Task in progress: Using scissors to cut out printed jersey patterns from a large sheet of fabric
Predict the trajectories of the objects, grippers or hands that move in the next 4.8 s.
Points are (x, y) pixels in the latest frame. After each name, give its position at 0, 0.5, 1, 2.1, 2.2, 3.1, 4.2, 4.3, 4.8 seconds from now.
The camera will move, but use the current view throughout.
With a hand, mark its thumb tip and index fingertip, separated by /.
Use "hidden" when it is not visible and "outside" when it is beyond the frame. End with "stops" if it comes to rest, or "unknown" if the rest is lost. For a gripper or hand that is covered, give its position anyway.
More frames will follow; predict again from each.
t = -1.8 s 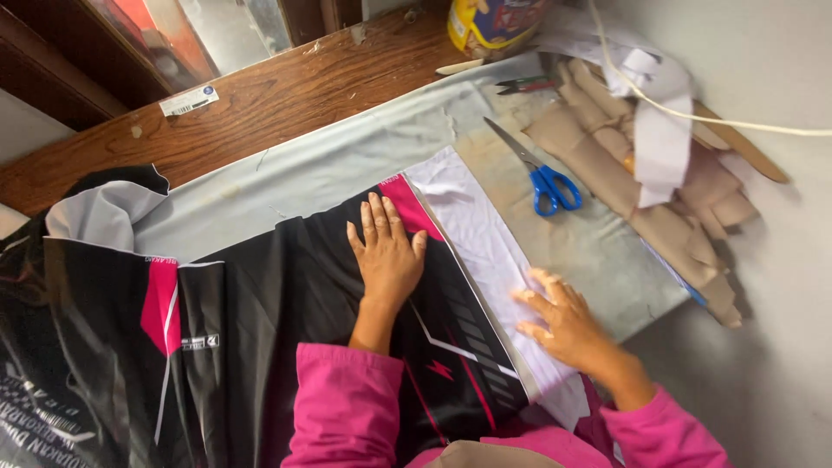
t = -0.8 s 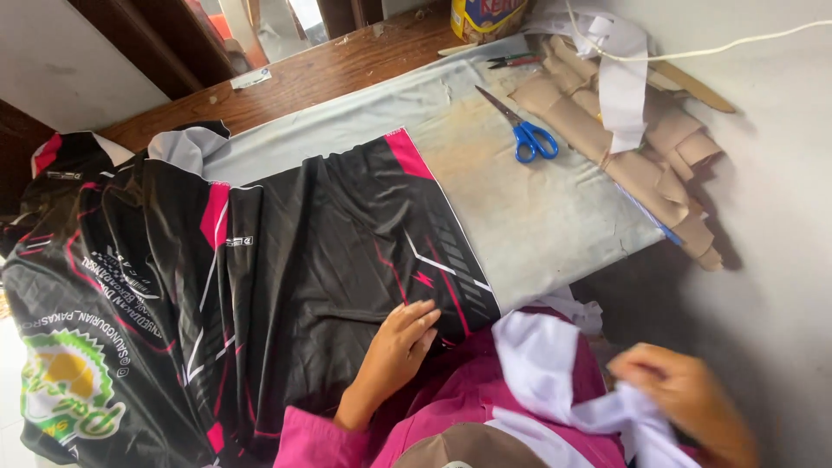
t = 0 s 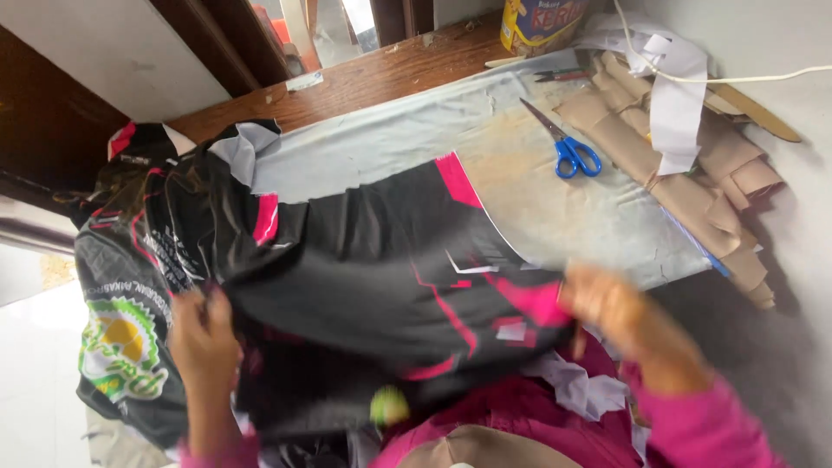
black and pink printed jersey fabric sheet: (286, 286) (275, 196) (259, 214) (313, 220) (314, 214) (426, 147) (381, 81) (429, 71) (446, 125)
left hand: (217, 299)/(206, 299) (333, 255)/(327, 226) (265, 295)/(229, 283) (217, 215)/(135, 216) (234, 184)/(159, 186) (278, 103)/(254, 99) (259, 114)/(266, 114) (388, 190)/(390, 168) (486, 274)/(507, 250)
right hand: (557, 294)/(567, 324) (543, 183)/(542, 171) (459, 212)/(474, 202) (534, 271)/(534, 267) (544, 270)/(540, 266) (533, 299)/(525, 294) outside outside (605, 185)/(612, 191)

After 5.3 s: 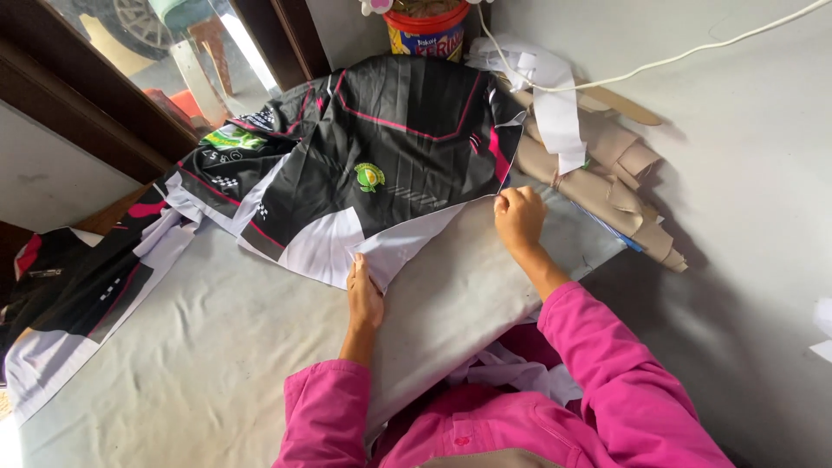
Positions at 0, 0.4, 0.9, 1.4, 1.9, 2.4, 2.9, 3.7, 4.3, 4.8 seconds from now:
black and pink printed jersey fabric sheet: (358, 162) (360, 167) (350, 179) (359, 191) (359, 190) (393, 190) (408, 197) (412, 209) (409, 212) (407, 214)
blue-handled scissors: hidden hidden (520, 233) (551, 270) (486, 158) (568, 190) (535, 312) (507, 364) stops
left hand: (358, 252)/(359, 245) (370, 259)/(371, 245) (396, 269)/(408, 260) (445, 336)/(461, 310) (305, 239)/(289, 223) (340, 201)/(329, 181) (471, 374)/(463, 315) (447, 349)/(444, 330) stops
right hand: (501, 201)/(502, 197) (483, 184)/(491, 172) (528, 257)/(547, 247) (549, 295)/(552, 292) (501, 175)/(508, 168) (575, 215)/(584, 203) (528, 337)/(536, 333) (518, 390)/(535, 397) (516, 393)/(538, 395) (520, 391)/(544, 390)

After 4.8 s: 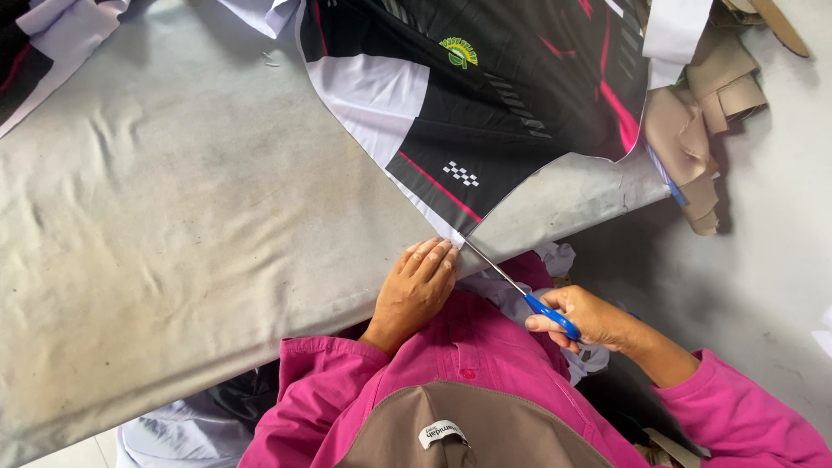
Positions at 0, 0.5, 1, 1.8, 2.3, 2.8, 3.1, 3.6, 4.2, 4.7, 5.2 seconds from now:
blue-handled scissors: (525, 295) (517, 289) (521, 289) (504, 278) (500, 274) (495, 268) (490, 267) (484, 262) (480, 255) stops
left hand: (457, 270)/(459, 250) (453, 270)/(457, 251) (452, 271)/(456, 251) (448, 270)/(452, 252) (448, 269)/(451, 252) (446, 270)/(451, 253) (447, 269)/(450, 253) (444, 269)/(447, 253) (443, 269)/(446, 253) (440, 271)/(445, 254) (430, 269)/(450, 245)
right hand: (523, 327)/(547, 331) (513, 319)/(536, 322) (515, 320)/(544, 323) (501, 307)/(525, 311) (496, 303)/(518, 305) (491, 298)/(515, 303) (488, 298)/(513, 303) (478, 290)/(503, 294) (474, 282)/(500, 286) (474, 280)/(496, 285) (472, 278)/(500, 273)

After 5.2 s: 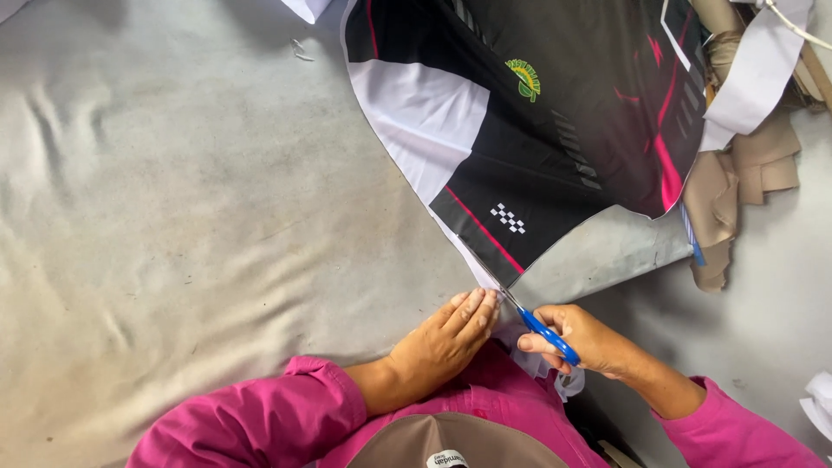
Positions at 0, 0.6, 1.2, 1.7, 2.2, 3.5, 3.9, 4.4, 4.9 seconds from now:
black and pink printed jersey fabric sheet: (520, 114) (519, 112) (521, 109) (520, 110) (521, 109) (524, 99) (524, 99) (525, 84) (508, 85)
blue-handled scissors: (524, 313) (517, 301) (509, 292) (504, 287) (500, 284) (501, 305) (530, 257) (588, 277) (608, 309)
thin white fabric offcut: (473, 266) (475, 265) (476, 265) (476, 267) (480, 269) (494, 289) (506, 298) (521, 310) (521, 310)
left hand: (475, 334)/(500, 309) (475, 337)/(498, 309) (475, 335)/(497, 306) (475, 338)/(496, 311) (474, 338)/(495, 312) (485, 355)/(505, 343) (411, 181)/(414, 178) (337, 93)/(334, 89) (308, 18)/(308, 2)
right hand: (516, 344)/(550, 343) (516, 336)/(548, 333) (510, 327)/(534, 325) (502, 320)/(523, 322) (498, 315)/(515, 319) (504, 348)/(527, 337) (504, 284)/(538, 265) (583, 299)/(602, 293) (589, 327)/(612, 321)

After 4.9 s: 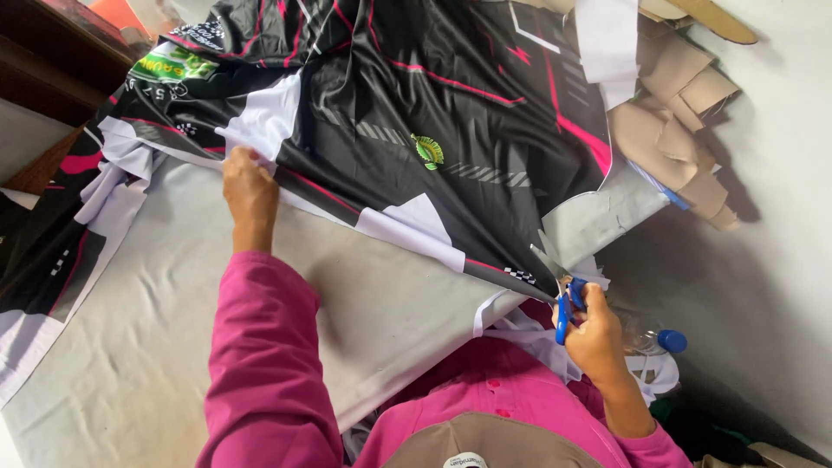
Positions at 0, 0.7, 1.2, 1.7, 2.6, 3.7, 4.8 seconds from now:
black and pink printed jersey fabric sheet: (397, 143) (412, 151) (327, 138) (367, 140) (365, 163) (372, 173) (374, 177)
blue-handled scissors: (566, 286) (565, 308) (537, 248) (581, 197) (578, 260) (528, 334) (525, 330)
left hand: (257, 167)/(252, 159) (435, 108)/(411, 63) (382, 28)/(383, 25) (328, 202)/(330, 191) (404, 250)/(406, 240) (451, 244)/(438, 210) (465, 256)/(434, 219)
right hand: (554, 308)/(572, 296) (551, 332)/(557, 324) (564, 255)/(562, 246) (588, 200)/(595, 206) (550, 284)/(566, 282) (532, 364)/(534, 373) (529, 360)/(535, 371)

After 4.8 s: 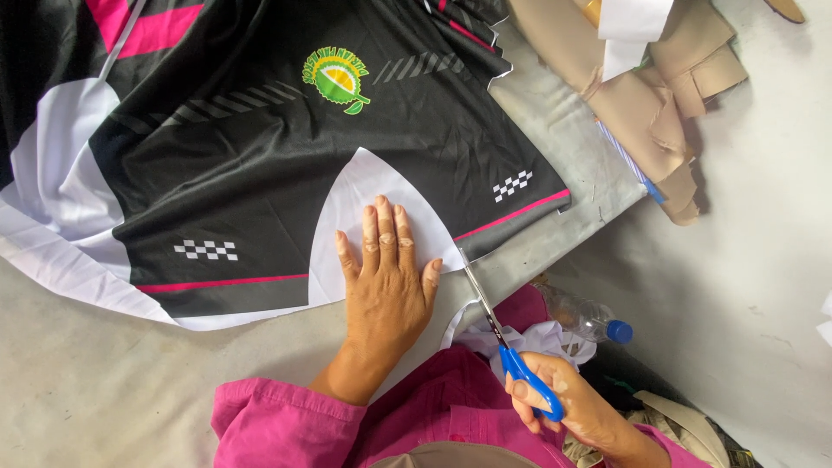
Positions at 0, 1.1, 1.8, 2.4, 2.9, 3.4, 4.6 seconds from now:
blue-handled scissors: (503, 346) (495, 330) (494, 322) (495, 310) (493, 299) (485, 282) (480, 257)
right hand: (510, 386)/(515, 396) (496, 368)/(507, 381) (498, 359)/(504, 372) (498, 348)/(514, 360) (495, 338)/(508, 348) (491, 323)/(509, 333) (487, 298)/(510, 300)

